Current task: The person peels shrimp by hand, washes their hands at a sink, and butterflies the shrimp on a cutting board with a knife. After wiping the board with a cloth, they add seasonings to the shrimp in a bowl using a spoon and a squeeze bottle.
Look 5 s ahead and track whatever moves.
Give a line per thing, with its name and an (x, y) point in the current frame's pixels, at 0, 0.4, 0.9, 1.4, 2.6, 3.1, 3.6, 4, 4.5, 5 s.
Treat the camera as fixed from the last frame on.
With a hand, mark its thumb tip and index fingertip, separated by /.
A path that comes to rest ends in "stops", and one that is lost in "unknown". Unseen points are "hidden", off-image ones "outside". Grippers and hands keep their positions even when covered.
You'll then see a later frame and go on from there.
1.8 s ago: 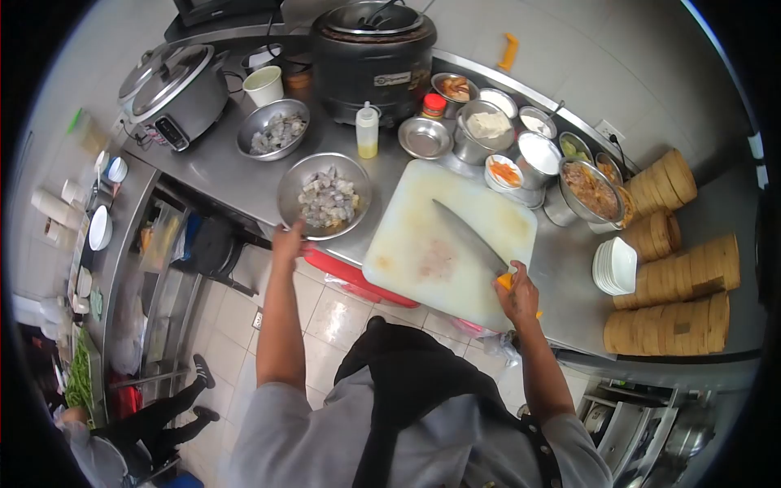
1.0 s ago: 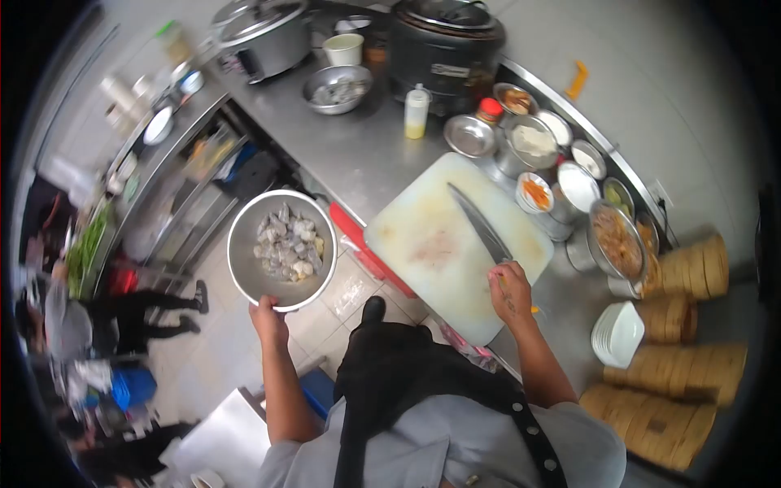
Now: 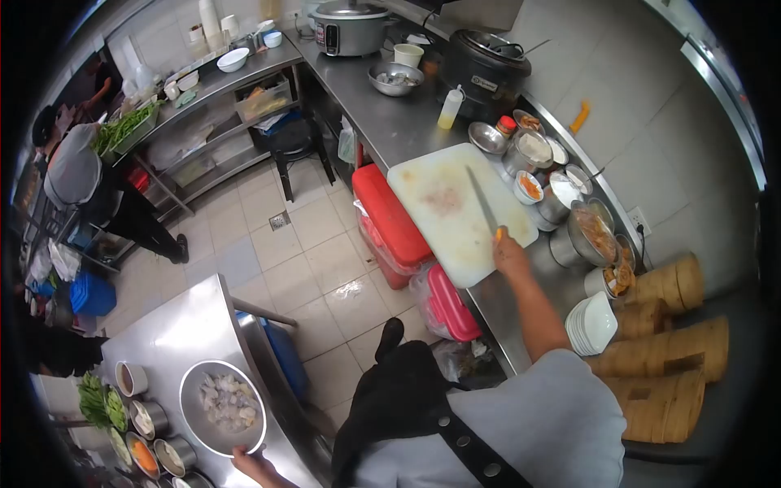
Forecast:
large steel bowl of shrimp: (223, 407) (225, 423) stops
knife with orange handle: (488, 215) (501, 220) (490, 192) (467, 207) (476, 232) (459, 240) (386, 247) (373, 308) (469, 392) (447, 424)
left hand: (239, 442)/(239, 436) (241, 456)/(242, 451) (239, 458)/(241, 451) (214, 443)/(205, 453) (210, 328)/(205, 321) (177, 357)/(172, 351) (171, 395)/(167, 390) (223, 467)/(210, 462) outside outside
right hand: (496, 237)/(505, 230) (511, 227)/(517, 237) (499, 200)/(507, 210) (483, 206)/(490, 213) (493, 235)/(499, 244) (466, 250)/(474, 264) (393, 249)/(401, 270) (390, 312)/(398, 327) (469, 401)/(469, 405) (450, 434)/(449, 426)

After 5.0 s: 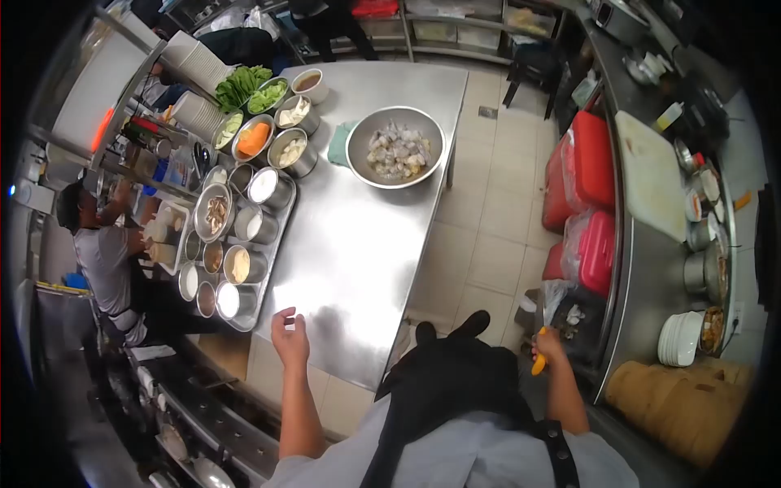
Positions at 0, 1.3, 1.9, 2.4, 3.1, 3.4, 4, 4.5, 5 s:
knife with orange handle: (539, 323) (597, 167) (675, 160) (706, 210) (697, 199) (690, 138) (678, 164) (701, 175) hidden
green cloth: (340, 144) (335, 112) (536, 29) (658, 161) (647, 148) (676, 159) (618, 84) (655, 134) (671, 94)
left hand: (300, 312)/(294, 304) (322, 115)/(315, 120) (513, 8)/(512, 4) (645, 163)/(655, 154) (644, 147)/(641, 141) (681, 157)/(676, 157) (627, 87)/(622, 83) (661, 114)/(659, 123) (603, 69)/(598, 70)
right hand: (534, 335)/(537, 329) (594, 192)/(595, 200) (660, 178)/(658, 182) (693, 222)/(690, 227) (687, 217)/(686, 221) (680, 176)/(687, 170) (673, 197)/(681, 193) (679, 160)/(688, 162) (676, 96)/(687, 96)

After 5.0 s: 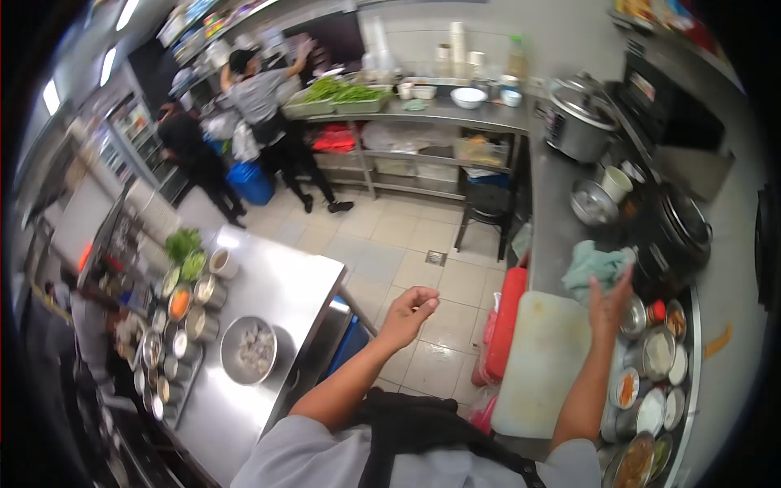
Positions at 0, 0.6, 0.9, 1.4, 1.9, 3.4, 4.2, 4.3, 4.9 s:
large steel bowl of shrimp: (249, 350) (250, 356) (228, 410) (200, 418) (193, 419) stops
green cloth: (596, 268) (546, 304) (546, 304) (546, 304) hidden hidden hidden hidden hidden
small metal spoon: hidden hidden hidden (159, 342) (166, 343) (151, 383) (164, 388) (164, 393) (162, 360)
left hand: (431, 296)/(434, 292) (235, 384)/(234, 385) (209, 427)/(206, 420) (197, 444)/(193, 437) (188, 449)/(193, 450) outside outside outside outside
right hand: (596, 279)/(622, 267) (260, 378)/(262, 360) (186, 397)/(188, 384) (153, 348)/(158, 342) (160, 336)/(164, 341) (144, 369)/(148, 371) (153, 363)/(158, 368) (153, 369)/(159, 374) (156, 345)/(160, 349)

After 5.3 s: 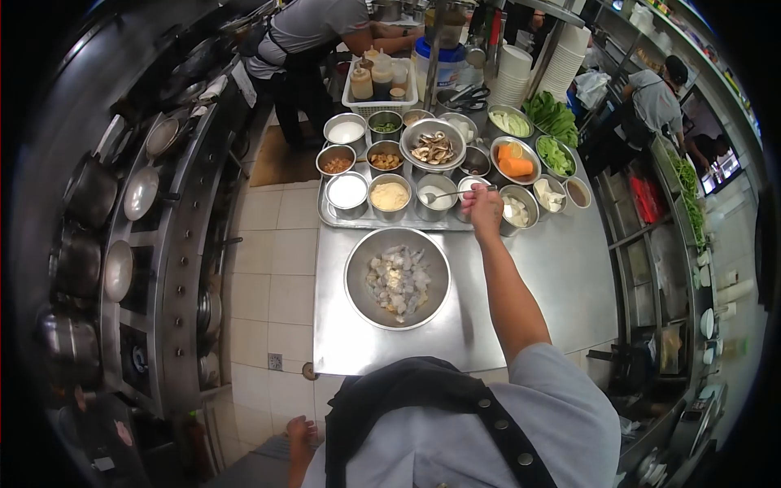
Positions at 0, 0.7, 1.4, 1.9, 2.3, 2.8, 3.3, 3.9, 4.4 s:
small metal spoon: (449, 194) (431, 245) (469, 193) (475, 195) stops
squeeze bottle of dark sauce: (361, 82) (361, 82) (361, 82) (361, 82) (360, 84) (343, 56) (347, 109) (353, 359) (355, 353)
left hand: (302, 412)/(304, 411) (308, 423)/(311, 422) (242, 410)/(247, 410) (233, 370)/(238, 370) (216, 293)/(220, 295) (214, 261)/(215, 265) (237, 176)/(239, 178) (235, 194)/(237, 197) (232, 203)/(232, 204)
right hand: (479, 181)/(470, 185) (460, 226)/(449, 229) (470, 176)/(492, 184) (346, 119)/(383, 105) (350, 84)/(379, 76) (331, 41)/(357, 34) (313, 106)/(332, 76) (358, 301)/(366, 312) (345, 294)/(357, 294)

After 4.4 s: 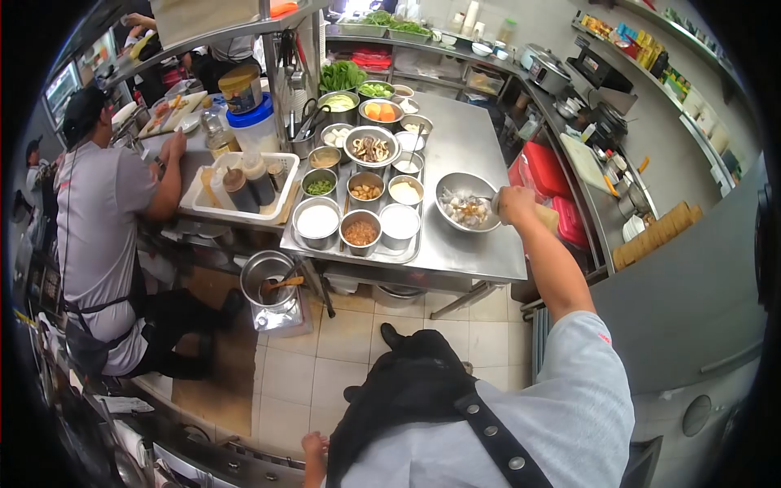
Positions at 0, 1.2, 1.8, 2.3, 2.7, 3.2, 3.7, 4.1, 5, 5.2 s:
squeeze bottle of dark sauce: (533, 215) (314, 116) (270, 141) (258, 177) (244, 193) (259, 188) stops
left hand: (315, 427)/(317, 427) (324, 416)/(328, 416) outside unknown
right hand: (509, 207)/(508, 200) (306, 115)/(305, 80) (251, 167)/(252, 142) (238, 195)/(245, 176) (206, 252)/(207, 218) (122, 295)/(115, 276) unknown

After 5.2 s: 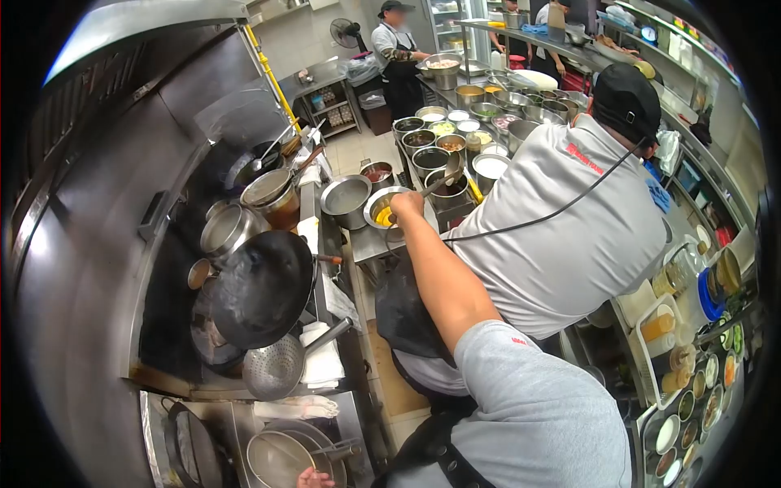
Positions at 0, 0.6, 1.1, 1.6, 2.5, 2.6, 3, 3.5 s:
long metal ladle: (434, 185) (430, 197) (433, 193) (408, 193) (155, 486) outside hidden hidden
left hand: (314, 474)/(311, 467) (315, 482)/(313, 476) (316, 485)/(315, 480) outside/(316, 484) outside outside outside outside
right hand: (399, 197)/(401, 199) (399, 202)/(399, 201) (409, 189)/(409, 186) (406, 174)/(408, 169) (161, 415)/(164, 414) (163, 462)/(168, 465) unknown

